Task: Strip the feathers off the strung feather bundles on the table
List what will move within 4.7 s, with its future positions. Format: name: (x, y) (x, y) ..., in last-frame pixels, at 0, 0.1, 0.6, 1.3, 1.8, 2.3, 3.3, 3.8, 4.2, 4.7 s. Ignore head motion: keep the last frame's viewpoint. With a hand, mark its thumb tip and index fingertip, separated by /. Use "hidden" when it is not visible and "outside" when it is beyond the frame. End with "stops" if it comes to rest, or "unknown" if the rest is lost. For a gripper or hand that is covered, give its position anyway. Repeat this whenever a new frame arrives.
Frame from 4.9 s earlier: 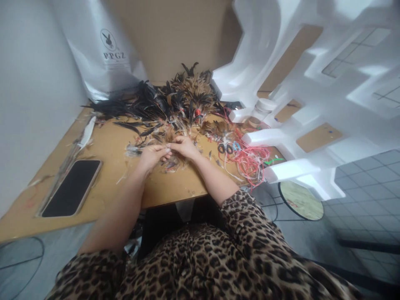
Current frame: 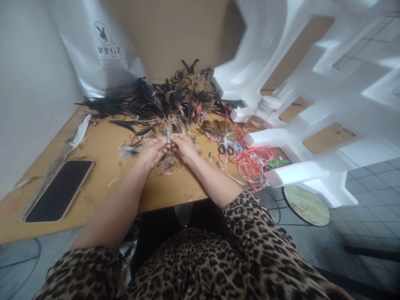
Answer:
small bunch of brown feathers: (166, 133) (165, 132) (166, 132) (167, 131) (167, 131) (166, 132) (165, 133) (166, 131) (161, 127) (160, 127)
right hand: (169, 136)/(171, 137) (168, 136)/(170, 137) (167, 137)/(170, 138) (168, 136)/(172, 140) (169, 137)/(172, 140) (169, 136)/(173, 139) (168, 137)/(171, 139) (168, 137)/(174, 141) (185, 128)/(185, 129) (184, 139)/(185, 141)

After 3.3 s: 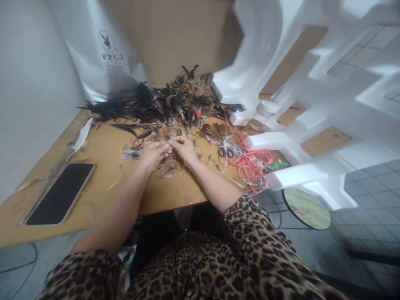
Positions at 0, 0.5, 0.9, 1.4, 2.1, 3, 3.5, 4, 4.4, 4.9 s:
right hand: (168, 141)/(172, 142) (169, 140)/(174, 144) (185, 131)/(186, 133) (184, 142)/(185, 144) (184, 136)/(185, 137) (174, 138)/(181, 140) (173, 138)/(180, 140) stops

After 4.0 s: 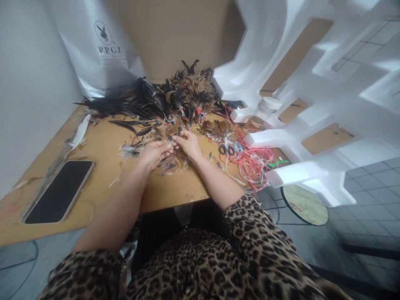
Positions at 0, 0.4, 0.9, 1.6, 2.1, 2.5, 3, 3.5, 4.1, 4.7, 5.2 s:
right hand: (172, 136)/(179, 138) (173, 135)/(179, 138) (173, 135)/(180, 140) (176, 134)/(177, 136) (167, 143)/(169, 146) (170, 141)/(170, 142) (171, 138)/(171, 137) (171, 138)/(172, 140) (169, 141)/(175, 145) (169, 143)/(173, 145) (169, 140)/(179, 145)

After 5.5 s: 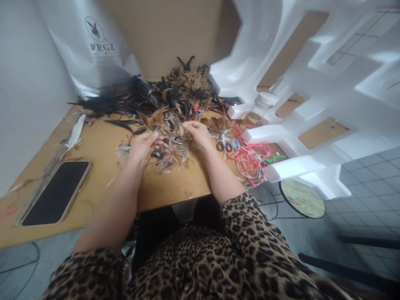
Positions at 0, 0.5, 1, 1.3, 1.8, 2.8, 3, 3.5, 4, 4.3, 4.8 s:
small bunch of brown feathers: (156, 122) (143, 120) (153, 124) (160, 127) (165, 129) (151, 122) (153, 123) (158, 125) (163, 129) stops
left hand: (160, 135)/(161, 136) (151, 132)/(151, 131) (158, 135)/(159, 136) (164, 138)/(166, 139) (168, 140)/(169, 143) (157, 134)/(158, 135) (159, 134)/(159, 135) (164, 137)/(165, 138) (166, 141)/(167, 140) (167, 138)/(167, 139) (166, 137)/(167, 139)
right hand: (182, 126)/(182, 128) (181, 143)/(180, 144) (175, 134)/(177, 138) (169, 136)/(171, 138) (167, 138)/(172, 139) (183, 139)/(183, 141) (182, 144)/(180, 144) (177, 132)/(178, 134) (170, 136)/(168, 136) (170, 135)/(170, 136) (171, 133)/(173, 136)

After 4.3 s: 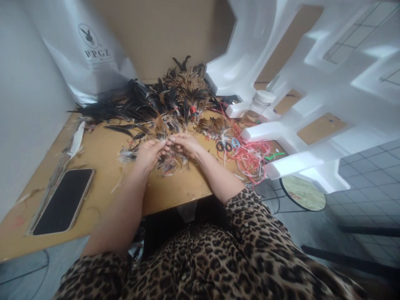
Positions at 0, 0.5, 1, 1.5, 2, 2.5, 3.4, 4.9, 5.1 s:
right hand: (170, 139)/(170, 140) (171, 137)/(173, 139) (168, 140)/(170, 142) (183, 146)/(183, 148) (182, 148)/(181, 150) (175, 137)/(178, 138) (172, 137)/(174, 134) (173, 136)/(174, 137) (173, 136)/(174, 137)

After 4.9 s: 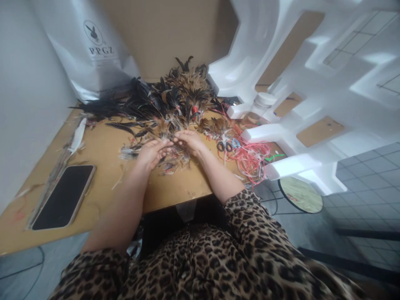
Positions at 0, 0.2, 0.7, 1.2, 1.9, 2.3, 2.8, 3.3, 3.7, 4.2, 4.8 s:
small bunch of brown feathers: (164, 130) (164, 130) (166, 131) (166, 132) (168, 132) (156, 127) (158, 127) (163, 129) (167, 132) (169, 132) (158, 128)
right hand: (175, 135)/(176, 136) (175, 134)/(176, 136) (173, 135)/(174, 137) (169, 138)/(172, 139) (172, 140)/(176, 141) (188, 132)/(188, 133) (192, 139)/(191, 140) (173, 137)/(176, 140) (171, 139)/(172, 140) (171, 139)/(175, 140) (190, 140)/(191, 143)

